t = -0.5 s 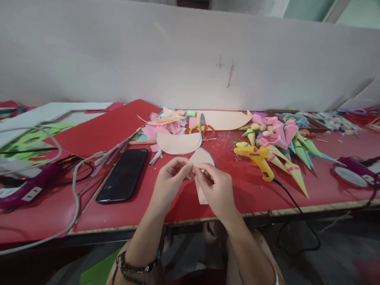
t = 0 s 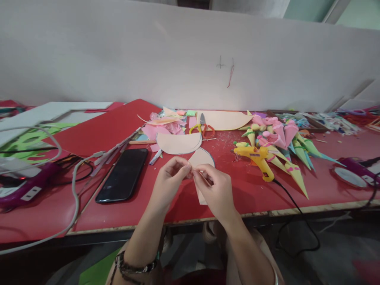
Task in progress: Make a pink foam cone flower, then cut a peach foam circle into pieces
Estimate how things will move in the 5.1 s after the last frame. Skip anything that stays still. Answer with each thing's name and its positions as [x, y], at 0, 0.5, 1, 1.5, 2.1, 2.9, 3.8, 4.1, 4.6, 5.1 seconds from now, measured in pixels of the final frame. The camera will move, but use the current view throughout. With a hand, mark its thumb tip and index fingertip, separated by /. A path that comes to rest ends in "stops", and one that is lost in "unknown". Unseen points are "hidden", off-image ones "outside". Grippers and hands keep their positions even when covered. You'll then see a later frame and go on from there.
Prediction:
peach foam wedge piece: [200, 184] [202, 183] [201, 183] [201, 184] [200, 183] [199, 183] [200, 185] [199, 186] [194, 172] [195, 164]
left hand: [192, 167]/[189, 168] [198, 171]/[195, 170] [194, 170]/[191, 170] [193, 167]/[190, 169] [190, 165]/[188, 167] [181, 158]/[185, 162] [179, 159]/[184, 165] [192, 167]/[191, 173] [174, 156]/[173, 167] [156, 154]/[169, 165]
right hand: [195, 172]/[193, 177] [198, 173]/[193, 174] [195, 174]/[192, 177] [194, 174]/[190, 176] [193, 174]/[190, 177] [194, 171]/[193, 178] [195, 170]/[194, 174] [193, 173]/[191, 176] [201, 168]/[201, 168] [209, 161]/[205, 175]

